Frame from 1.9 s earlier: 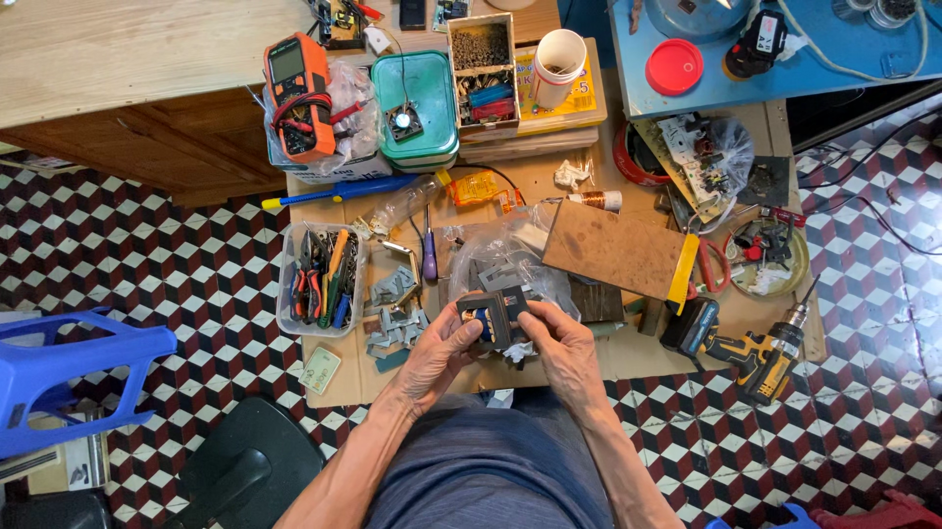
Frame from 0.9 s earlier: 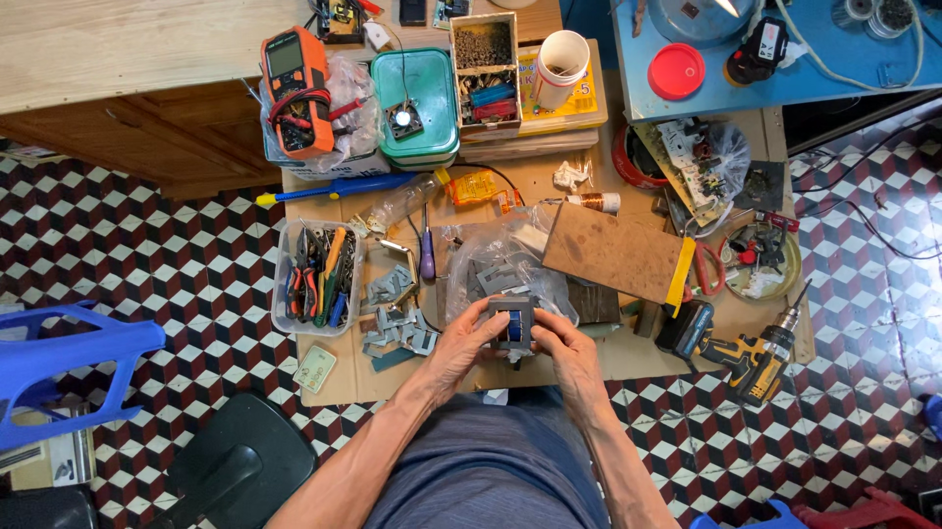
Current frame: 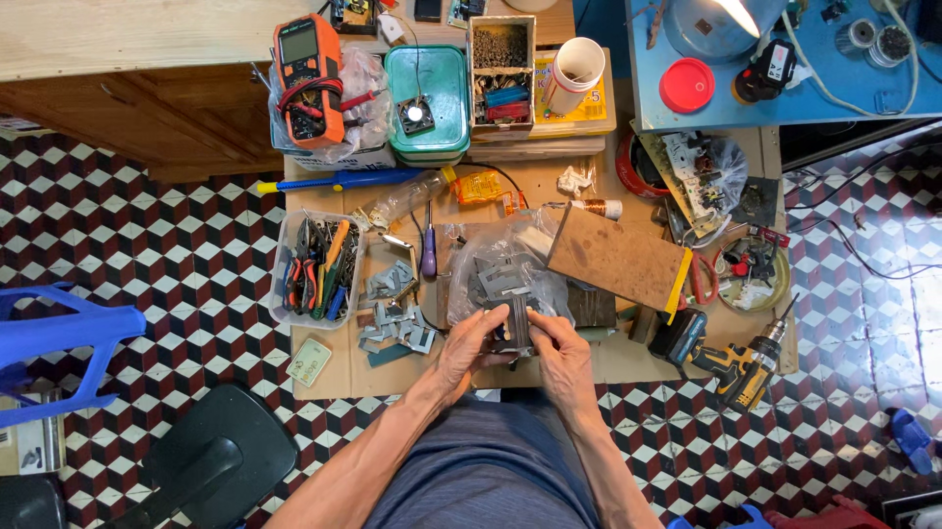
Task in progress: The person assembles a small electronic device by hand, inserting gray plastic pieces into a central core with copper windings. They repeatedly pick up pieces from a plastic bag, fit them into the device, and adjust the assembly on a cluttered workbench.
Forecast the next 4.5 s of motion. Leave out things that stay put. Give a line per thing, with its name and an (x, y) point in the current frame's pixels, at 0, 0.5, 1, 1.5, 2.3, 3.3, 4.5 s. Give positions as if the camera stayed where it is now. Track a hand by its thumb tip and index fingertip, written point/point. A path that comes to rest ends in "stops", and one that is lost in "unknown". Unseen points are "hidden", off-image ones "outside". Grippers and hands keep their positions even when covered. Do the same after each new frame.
small transformer core with copper windings: (509, 328) (535, 339) (571, 368) (578, 368) (568, 340) (578, 337) (574, 329)
gray E-shaped plate: hidden hidden hidden (499, 297) (532, 327) (539, 332) (541, 324)
left hand: (498, 308)/(513, 317) (517, 315)/(539, 320) (503, 305)/(477, 276) (496, 297)/(487, 293) (524, 312)/(523, 300) (534, 314)/(532, 308) (538, 301)/(534, 302)
right hand: (534, 329)/(525, 314) (545, 339)/(547, 326) (590, 372)/(582, 363) (597, 371)/(590, 358) (585, 346)/(583, 330) (601, 341)/(592, 328) (598, 333)/(590, 317)

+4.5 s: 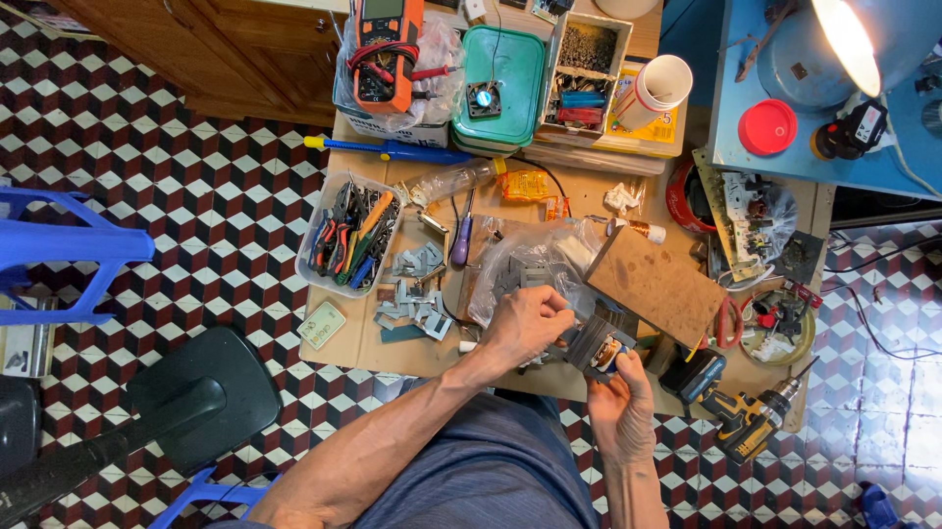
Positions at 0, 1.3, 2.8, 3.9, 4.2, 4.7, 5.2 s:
small transformer core with copper windings: (601, 350) (599, 345) (476, 332) (459, 328) (465, 337) (449, 338) (415, 361)
left hand: (573, 315)/(565, 314) (568, 321)/(577, 315) (473, 339)/(475, 323) (464, 330)/(464, 320) (437, 325)/(461, 327) (453, 349)/(446, 325) (417, 362)/(413, 345)
right hand: (626, 359)/(617, 341) (625, 354)/(615, 339) (483, 356)/(496, 322) (455, 354)/(483, 305) (477, 348)/(506, 298) (473, 349)/(488, 315) (517, 344)/(519, 332)

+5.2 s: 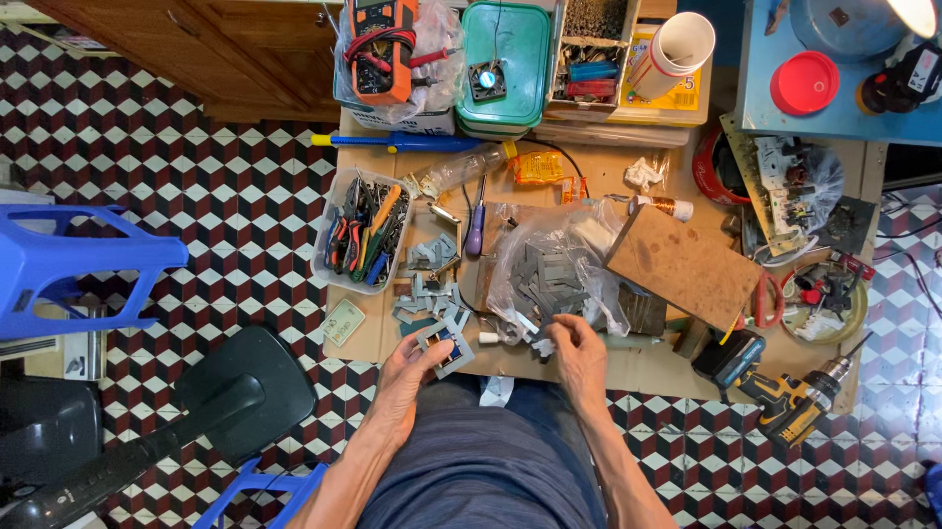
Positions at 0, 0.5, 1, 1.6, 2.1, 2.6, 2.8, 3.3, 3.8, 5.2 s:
small transformer core with copper windings: (443, 347) (461, 366) (521, 325) (565, 329) (595, 329) (590, 320) (587, 315) (591, 313) (601, 307) (619, 300)
gray E-shaped plate: hidden hidden (589, 286) (644, 297) (630, 299) (620, 298) (616, 295) (624, 294) (631, 290) (639, 292)
left hand: (444, 348)/(440, 331) (464, 367)/(457, 347) (513, 331)/(516, 298) (556, 339)/(556, 303) (596, 344)/(584, 291) (595, 335)/(584, 284) (593, 330)/(584, 282) (589, 325)/(587, 277) (610, 329)/(592, 269) (626, 309)/(605, 268)
right hand: (548, 326)/(550, 313) (550, 282)/(556, 265) (633, 296)/(606, 276) (668, 282)/(655, 295) (655, 314)/(643, 280) (644, 313)/(630, 281) (641, 306)/(626, 278) (648, 302)/(630, 278) (652, 301)/(637, 278) (660, 289)/(632, 282)

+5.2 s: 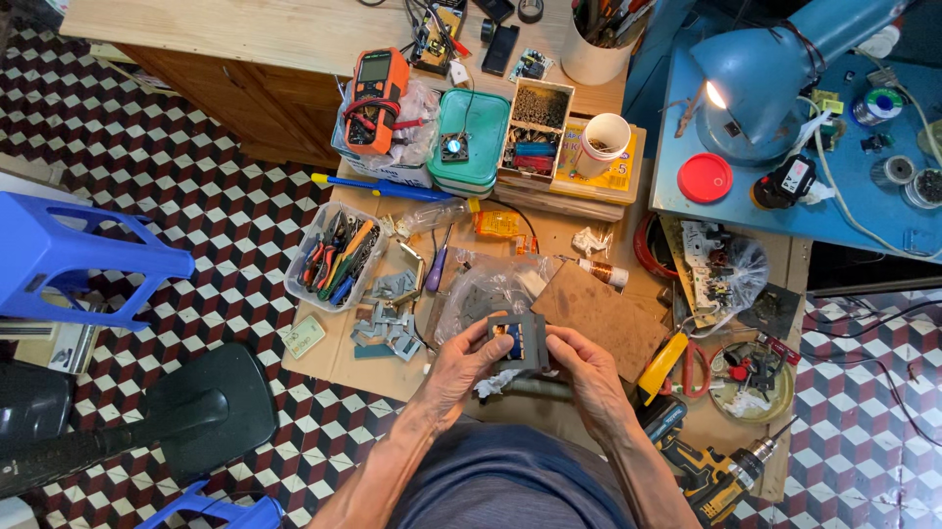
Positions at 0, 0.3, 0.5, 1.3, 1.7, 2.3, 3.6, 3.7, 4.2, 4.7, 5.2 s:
small transformer core with copper windings: (517, 341) (553, 324) (559, 326) (555, 325) (565, 324) (582, 325) (584, 312) stops
left hand: (507, 341)/(511, 315) (548, 325)/(540, 302) (553, 324)/(550, 304) (545, 323)/(556, 318) (539, 311)/(559, 310) (571, 328)/(562, 297) (561, 293)/(567, 300) (566, 301)/(571, 302) (565, 317)/(567, 299) stops
right hand: (553, 338)/(536, 331) (584, 329)/(573, 314) (591, 333)/(580, 318) (586, 333)/(571, 320) (576, 335)/(574, 315) (593, 341)/(584, 323) (588, 336)/(601, 310) (591, 337)/(605, 313) (598, 362)/(600, 327) (601, 328)/(600, 315) (601, 327)/(604, 313)

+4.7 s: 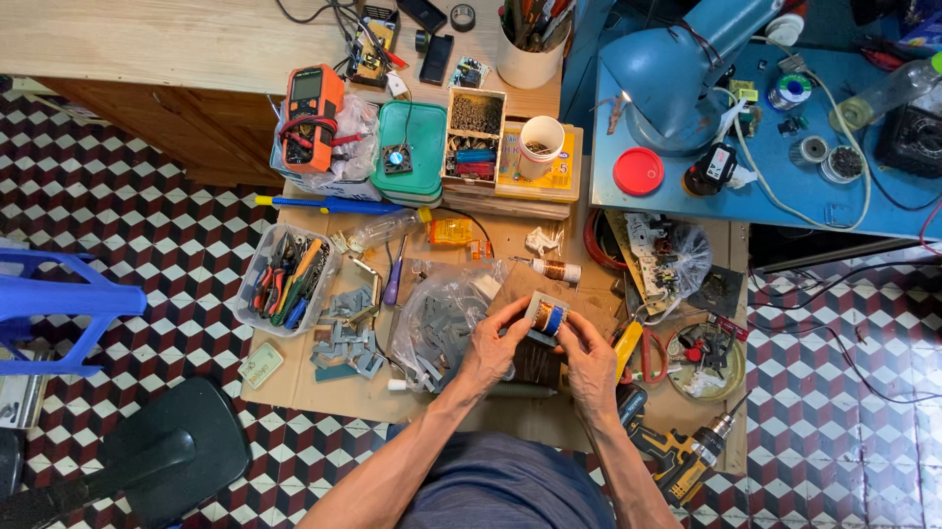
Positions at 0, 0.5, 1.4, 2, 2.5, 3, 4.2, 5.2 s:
gray E-shaped plate: hidden hidden hidden hidden hidden (412, 328) (429, 304) (487, 314)
gray E-shaped plate: hidden hidden hidden hidden hidden hidden (451, 359) (496, 415)
clear plastic bag of gray plates: (445, 319) (445, 319) (449, 335) (452, 343) (440, 332) (438, 328) (448, 339) (430, 324)
left hand: (528, 321)/(528, 299) (525, 317)/(527, 294) (454, 328)/(453, 309) (469, 322)/(471, 302) (423, 320)/(428, 303) (393, 327)/(392, 314) (410, 318)/(414, 302) (460, 313)/(474, 311)
right hand: (562, 326)/(562, 312) (563, 324)/(565, 310) (563, 448)/(574, 442) (458, 441)/(471, 431) (444, 365)/(468, 325) (446, 353)/(443, 353) (458, 350)/(460, 339) (509, 401)/(509, 382)

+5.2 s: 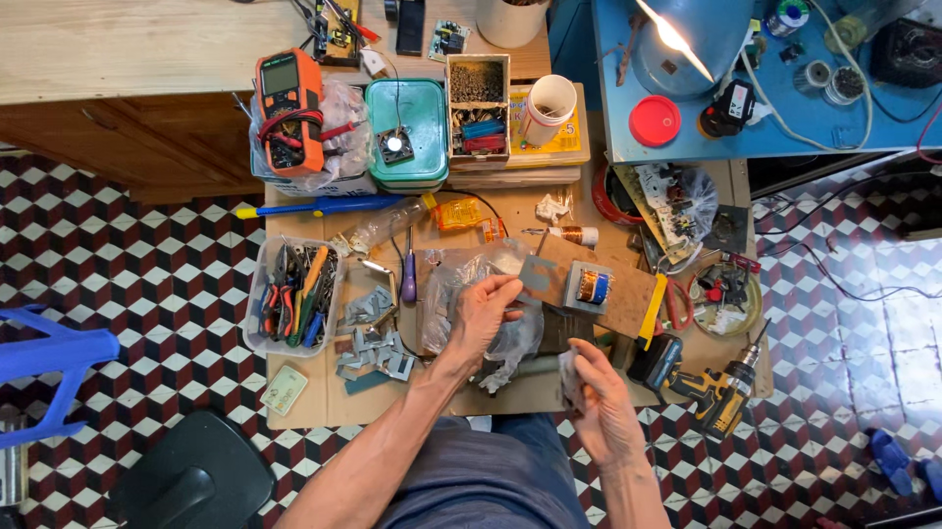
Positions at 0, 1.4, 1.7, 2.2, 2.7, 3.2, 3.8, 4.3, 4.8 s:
small transformer core with copper windings: (589, 287) (589, 293) (588, 294) (582, 294) (571, 293) (563, 294) stops
gray E-shaped plate: (540, 279) (565, 283) (565, 283) (567, 283) hidden hidden hidden hidden hidden
gray E-shaped plate: (571, 378) (624, 286) (622, 292) (623, 292) (624, 291) (614, 308) (598, 296) stops
left hand: (515, 284)/(522, 279) (549, 287)/(551, 287) (553, 290)/(552, 280) (556, 288)/(554, 289) (558, 285)/(552, 280) (554, 289)/(547, 273) (550, 301)/(548, 268) stops
right hand: (584, 362)/(575, 343) (616, 294)/(633, 270) (605, 307)/(639, 269) (608, 309)/(641, 271) (626, 296)/(642, 276) (632, 302)/(626, 291) (609, 288)/(602, 273) stops

